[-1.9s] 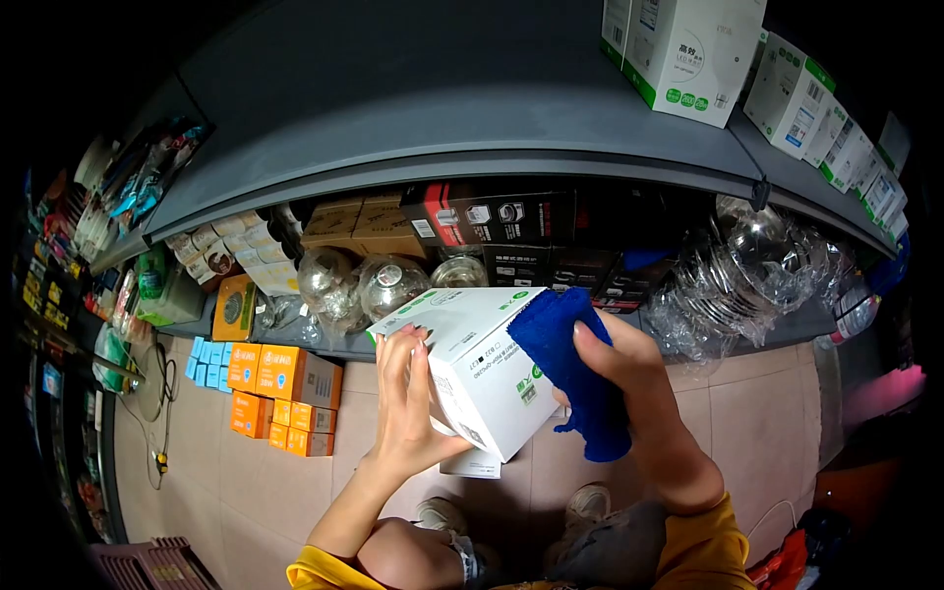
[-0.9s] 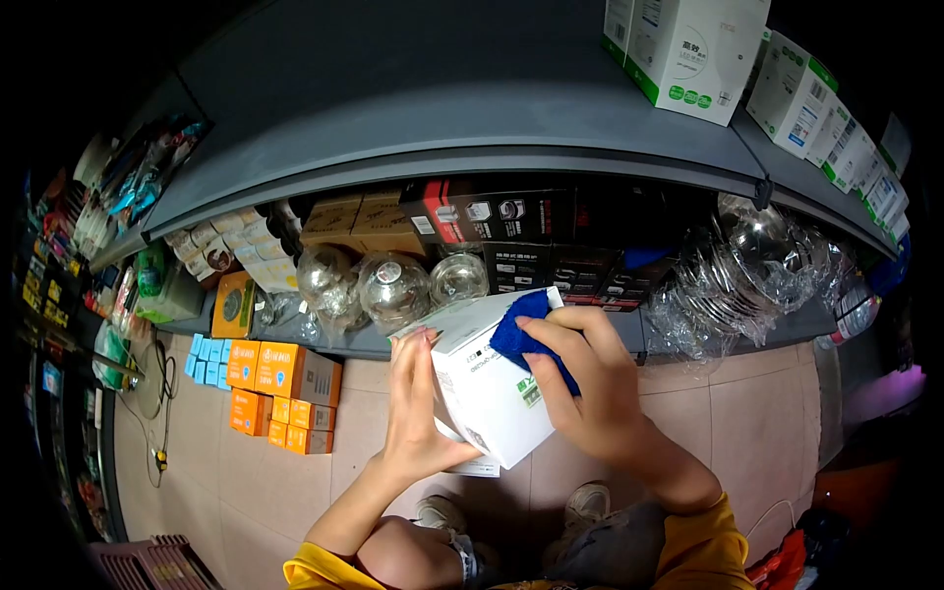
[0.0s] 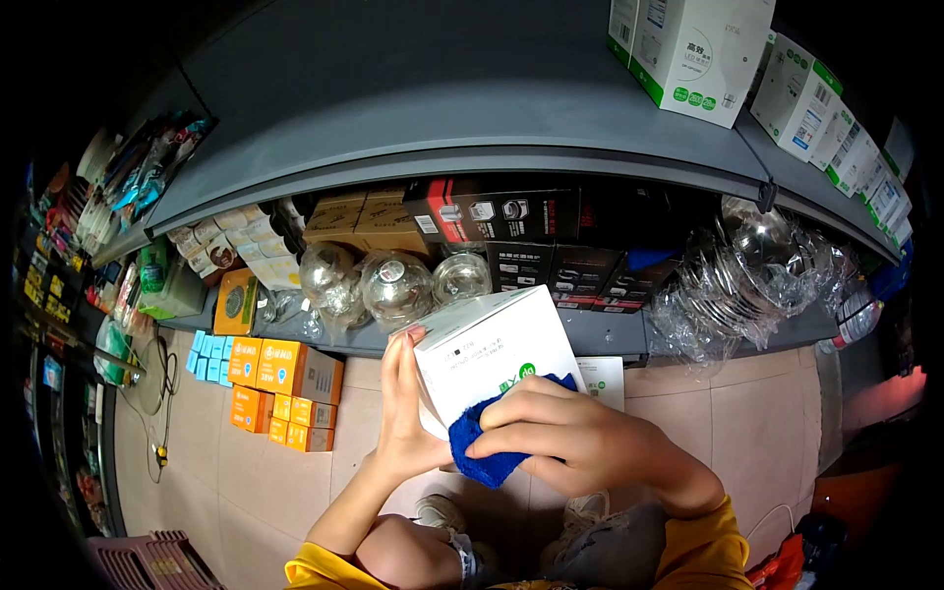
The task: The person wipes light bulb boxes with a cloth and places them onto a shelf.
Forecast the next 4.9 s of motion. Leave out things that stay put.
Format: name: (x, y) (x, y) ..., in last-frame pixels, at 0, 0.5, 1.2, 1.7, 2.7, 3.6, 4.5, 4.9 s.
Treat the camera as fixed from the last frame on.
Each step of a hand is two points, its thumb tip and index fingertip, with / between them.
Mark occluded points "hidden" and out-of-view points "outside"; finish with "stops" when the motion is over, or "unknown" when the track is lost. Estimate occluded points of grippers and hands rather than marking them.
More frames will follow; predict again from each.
white and green light bulb box: (494, 366) (491, 363) (493, 384) (483, 365) (469, 356) (460, 334) (496, 355) (497, 361)
blue cloth: (494, 435) (518, 450) (555, 329) (502, 426) (569, 344) (473, 452) (584, 341) (471, 349)
left hand: (491, 428)/(400, 331) (484, 436)/(393, 327) (495, 443)/(405, 334) (487, 440)/(386, 335) (480, 427)/(380, 326) (465, 400)/(359, 327) (498, 425)/(417, 314) (503, 425)/(420, 327)
right hand: (515, 459)/(478, 456) (539, 475)/(500, 454) (559, 349)/(546, 303) (526, 438)/(486, 436) (561, 354)/(554, 308) (498, 467)/(452, 440) (587, 358)/(590, 303) (500, 394)/(469, 344)

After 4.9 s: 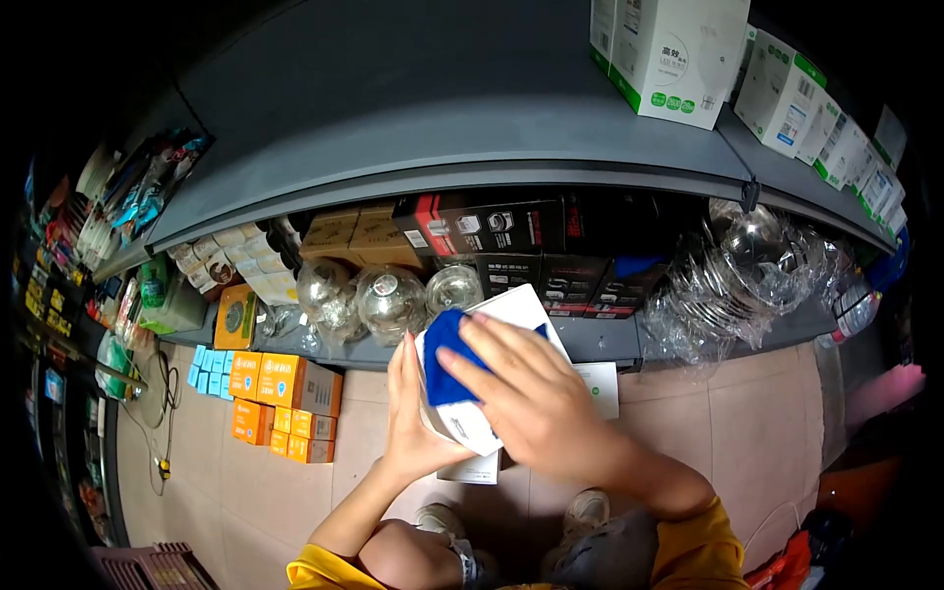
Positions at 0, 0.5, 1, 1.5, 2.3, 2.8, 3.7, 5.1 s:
white and green light bulb box: (484, 369) (485, 365) (475, 416) (480, 395) (457, 366) (461, 372) (428, 366) (476, 378)
blue cloth: (454, 357) (555, 316) (512, 331) (526, 331) (509, 316) (524, 307) (466, 385) (506, 315)
left hand: (493, 431)/(408, 337) (478, 439)/(414, 345) (400, 386)/(447, 359) (442, 391)/(454, 359) (352, 352)/(404, 332) (367, 347)/(433, 331) (338, 356)/(414, 319) (432, 361)/(446, 345)
right hand: (484, 399)/(452, 352) (553, 321)/(543, 278) (509, 372)/(504, 311) (523, 370)/(518, 314) (516, 353)/(500, 307) (526, 351)/(517, 296) (490, 424)/(458, 391) (515, 361)/(501, 324)

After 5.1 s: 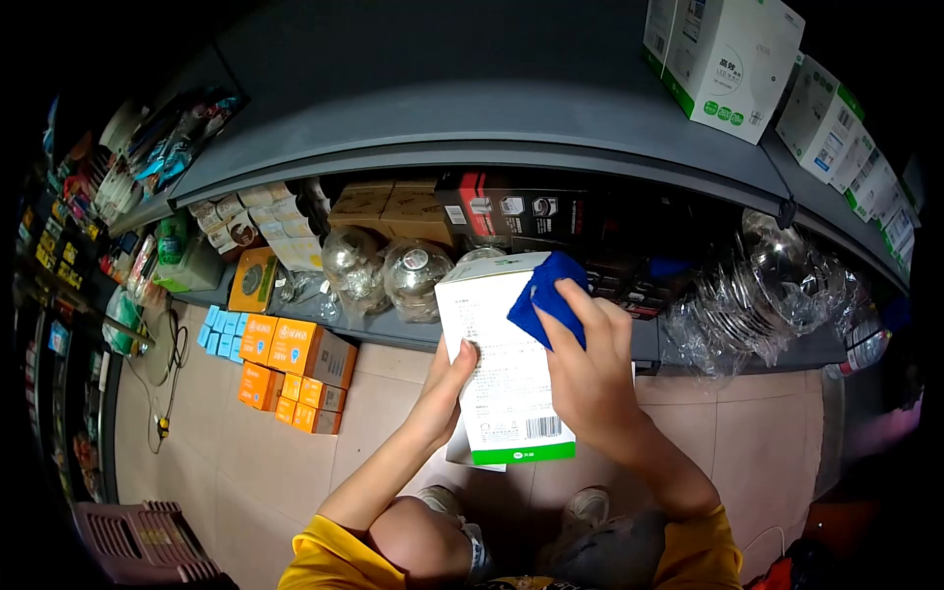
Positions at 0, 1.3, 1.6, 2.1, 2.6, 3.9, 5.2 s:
white and green light bulb box: (506, 361) (427, 332) (456, 349) (437, 335) (407, 324) (422, 341) (547, 302)
blue cloth: (550, 299) (512, 348) (505, 298) (495, 360) (490, 408) hidden (487, 412)
left hand: (465, 339)/(477, 325) (368, 317)/(401, 302) (407, 327)/(431, 313) (384, 327)/(413, 308) (338, 321)/(374, 297) (305, 341)/(367, 294) (481, 277)/(469, 231)
right hand: (553, 346)/(545, 307) (526, 345)/(497, 303) (502, 309)/(485, 259) (504, 388)/(483, 367) (502, 434)/(489, 418) (535, 341)/(523, 330) (594, 393)/(630, 259)

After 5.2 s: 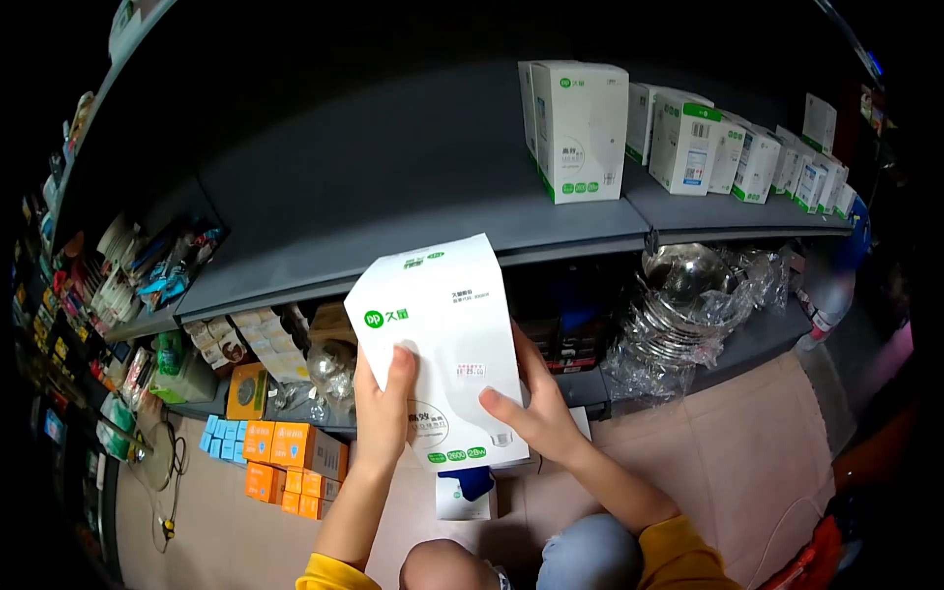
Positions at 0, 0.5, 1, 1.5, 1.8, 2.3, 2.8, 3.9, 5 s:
white and green light bulb box: (443, 354) (464, 209) (482, 192) (491, 194) (493, 190) (492, 171) (492, 155) (501, 141) (510, 141)
left hand: (396, 343)/(397, 324) (369, 141)/(411, 145) (420, 124)/(442, 128) (392, 167)/(407, 161) (449, 205)/(437, 189) (461, 179)/(446, 169) (477, 161)/(450, 156) (487, 159)/(457, 145) (451, 169)/(487, 160)
right hand: (478, 399)/(502, 320) (485, 210)/(520, 148) (500, 171)/(521, 141) (515, 184)/(541, 156) (518, 228)/(539, 187) (510, 198)/(534, 165) (498, 175)/(530, 151) (499, 152)/(530, 146) (453, 181)/(455, 131)

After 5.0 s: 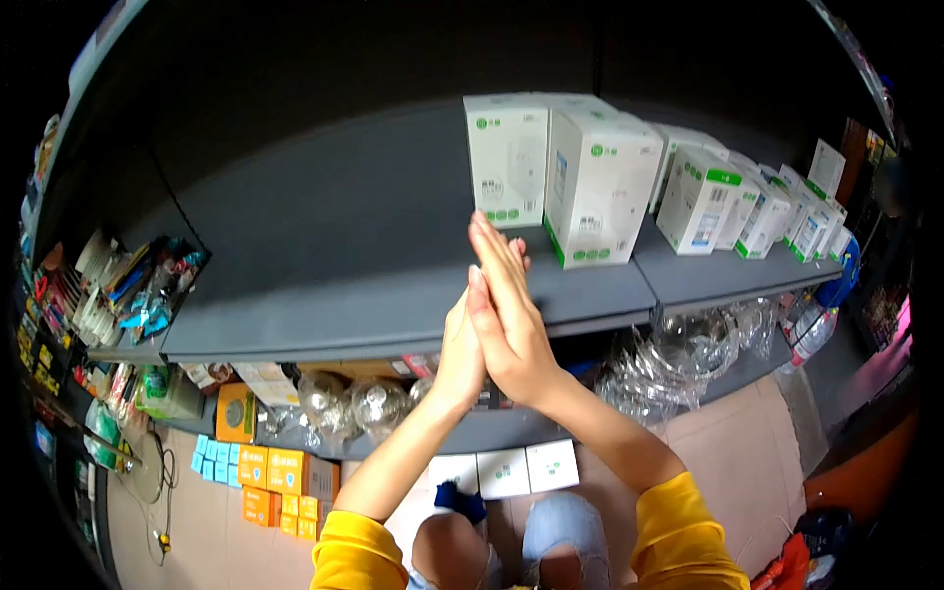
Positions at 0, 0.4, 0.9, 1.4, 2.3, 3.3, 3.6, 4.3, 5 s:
white and green light bulb box: (552, 465) (552, 465) (552, 465) (552, 465) (554, 463) (572, 467) (579, 469) (605, 456) (420, 459)
left hand: (473, 272)/(506, 243) (387, 353)/(444, 315) (471, 482)/(466, 466) (458, 516)/(468, 487) (535, 497)/(537, 442) (547, 499)/(558, 445) (557, 503)/(555, 446) (591, 501)/(571, 421) (432, 502)/(339, 442)
right hand: (477, 294)/(480, 227) (430, 451)/(419, 387) (521, 448)/(517, 443) (486, 503)/(484, 499) (560, 492)/(570, 438) (577, 493)/(593, 445) (584, 498)/(600, 449) (613, 493)/(638, 436) (444, 499)/(451, 411)

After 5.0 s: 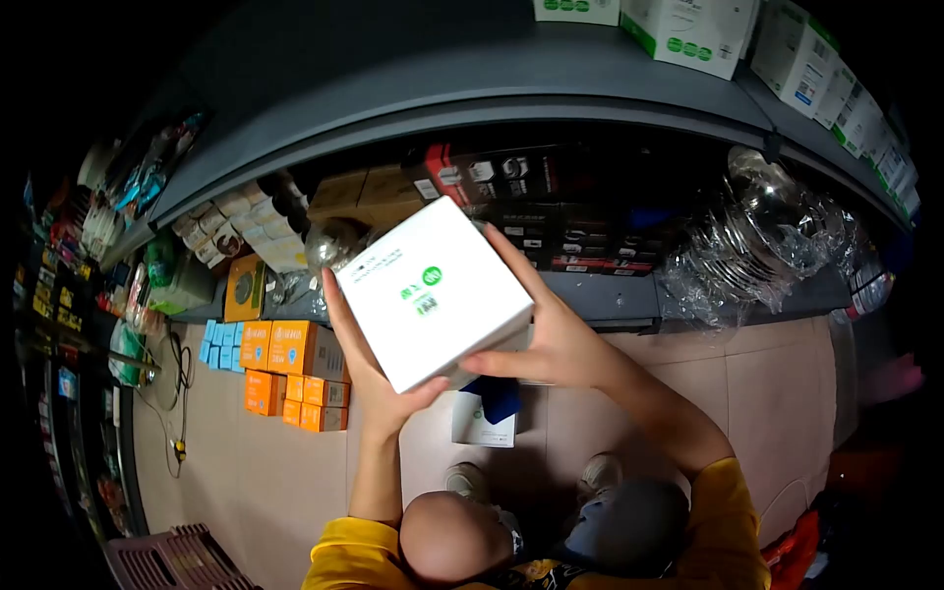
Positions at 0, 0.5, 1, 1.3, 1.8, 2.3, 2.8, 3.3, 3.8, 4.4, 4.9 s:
blue cloth: (494, 397) (485, 386) (506, 371) (548, 354) (571, 332) (601, 325) (609, 352) (652, 385) (583, 372) (629, 345) (640, 333)
white and green light bulb box: (434, 295) (362, 323) (359, 323) (393, 321) (472, 317) (471, 307) stops
left hand: (448, 376)/(319, 277) (381, 360)/(290, 332) (381, 361)/(289, 334) (421, 363)/(321, 327) (494, 369)/(401, 309) (565, 404)/(555, 353) (543, 329)/(540, 322) (509, 282)/(585, 291) (526, 350)/(565, 322) (538, 348)/(525, 299) (517, 344)/(515, 299)
right hand: (468, 371)/(492, 228) (480, 384)/(483, 346) (504, 353)/(504, 349) (533, 337)/(536, 330) (572, 296)/(569, 306) (628, 290)/(622, 290) (688, 321)/(686, 319) (739, 324)/(724, 341) (660, 376)/(633, 315) (749, 307)/(759, 265) (766, 329)/(775, 299)

